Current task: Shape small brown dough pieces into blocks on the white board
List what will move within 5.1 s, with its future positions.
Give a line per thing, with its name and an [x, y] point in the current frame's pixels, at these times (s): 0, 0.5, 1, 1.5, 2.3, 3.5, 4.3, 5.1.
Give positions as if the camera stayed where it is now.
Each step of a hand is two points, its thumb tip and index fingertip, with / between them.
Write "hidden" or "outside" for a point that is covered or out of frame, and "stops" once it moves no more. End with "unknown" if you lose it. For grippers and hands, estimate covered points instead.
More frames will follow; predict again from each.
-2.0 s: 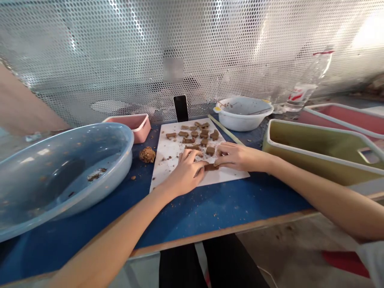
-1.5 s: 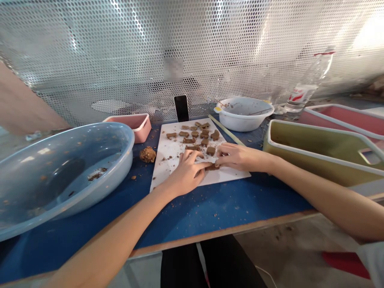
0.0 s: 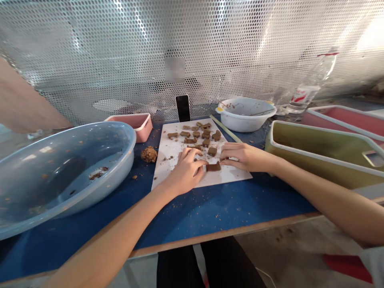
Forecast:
left hand: [202, 167]/[208, 167] [202, 167]/[208, 167] [202, 167]/[209, 168] [202, 167]/[208, 168] [203, 167]/[208, 168] [206, 171]/[215, 170] [208, 173]/[220, 171] [208, 172]/[219, 171]
right hand: [221, 162]/[222, 165] [223, 168]/[218, 169] [223, 167]/[221, 168] [225, 171]/[221, 171] [222, 167]/[217, 166] stops

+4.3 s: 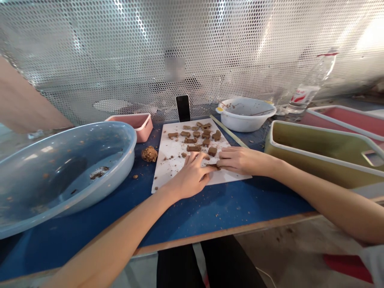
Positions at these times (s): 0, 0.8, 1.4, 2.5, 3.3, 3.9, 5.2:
left hand: [208, 172]/[220, 171] [209, 172]/[219, 170] [208, 171]/[220, 169] [208, 172]/[221, 170] [206, 170]/[217, 168] [209, 171]/[219, 169] [202, 166]/[203, 161]
right hand: [222, 167]/[218, 168] [220, 168]/[219, 167] [221, 168]/[217, 165] [221, 166]/[220, 166] [225, 161]/[221, 159] [227, 169]/[223, 172] [222, 158]/[214, 152]

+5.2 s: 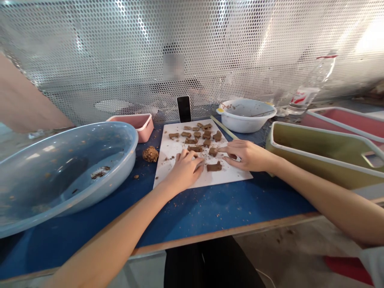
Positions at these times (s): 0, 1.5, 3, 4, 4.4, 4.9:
left hand: [202, 166]/[204, 162] [216, 164]/[211, 153] [207, 156]/[188, 149] [203, 154]/[191, 149] [205, 155]/[192, 149] [205, 156]/[190, 152]
right hand: [223, 159]/[215, 153] [213, 168]/[213, 166] [220, 158]/[217, 158] stops

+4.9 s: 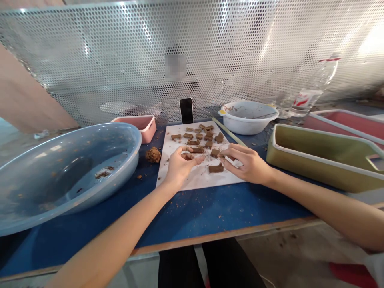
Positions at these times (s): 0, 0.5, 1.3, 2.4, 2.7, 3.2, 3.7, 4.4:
left hand: [207, 157]/[192, 152] [207, 160]/[198, 154] [208, 159]/[199, 149] [193, 149]/[191, 147] [167, 142]/[170, 140] [172, 144]/[175, 143] [175, 145]/[178, 144] [214, 158]/[214, 162]
right hand: [222, 160]/[220, 160] [223, 160]/[220, 160] [223, 159]/[220, 160] [224, 158]/[229, 166] [222, 161]/[218, 161] [223, 159]/[220, 161] [224, 159]/[221, 163] [221, 161]/[218, 153]

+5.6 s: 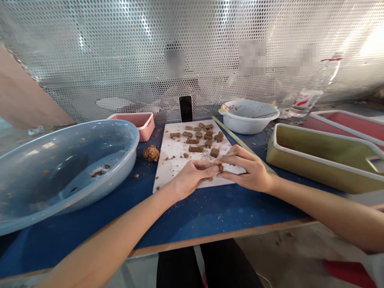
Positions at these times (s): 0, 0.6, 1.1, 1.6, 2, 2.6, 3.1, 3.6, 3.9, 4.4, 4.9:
left hand: [223, 170]/[220, 171] [204, 154]/[208, 150] [193, 153]/[196, 153] [193, 152]/[198, 151] [193, 154]/[199, 152] [200, 156]/[206, 154] [200, 156]/[206, 156] [200, 157]/[206, 156] [199, 158]/[205, 156] [198, 164]/[206, 169] [193, 160]/[201, 161]
right hand: [219, 174]/[214, 160] [219, 167]/[224, 166] [222, 157]/[219, 157] [221, 158]/[218, 156] [218, 159]/[213, 155] [212, 165]/[209, 165] [211, 164]/[210, 165] [211, 164]/[210, 166] [213, 164]/[210, 167] [220, 161]/[211, 162] [217, 159]/[210, 158]

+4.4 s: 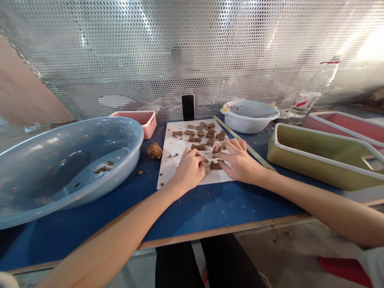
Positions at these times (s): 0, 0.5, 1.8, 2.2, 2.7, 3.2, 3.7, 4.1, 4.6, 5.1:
left hand: [200, 162]/[208, 166] [195, 158]/[203, 159] [205, 153]/[208, 151] [218, 159]/[217, 162] [219, 161]/[215, 164] [221, 160]/[218, 166] [220, 157]/[215, 167] [209, 149]/[209, 155] stops
right hand: [222, 159]/[213, 160] [220, 156]/[212, 155] [212, 166]/[210, 159] [216, 161]/[212, 158] [217, 162]/[212, 159] [216, 162]/[214, 159] [218, 157]/[217, 156] [225, 149]/[228, 158] [222, 153]/[221, 158] [222, 155]/[223, 163]

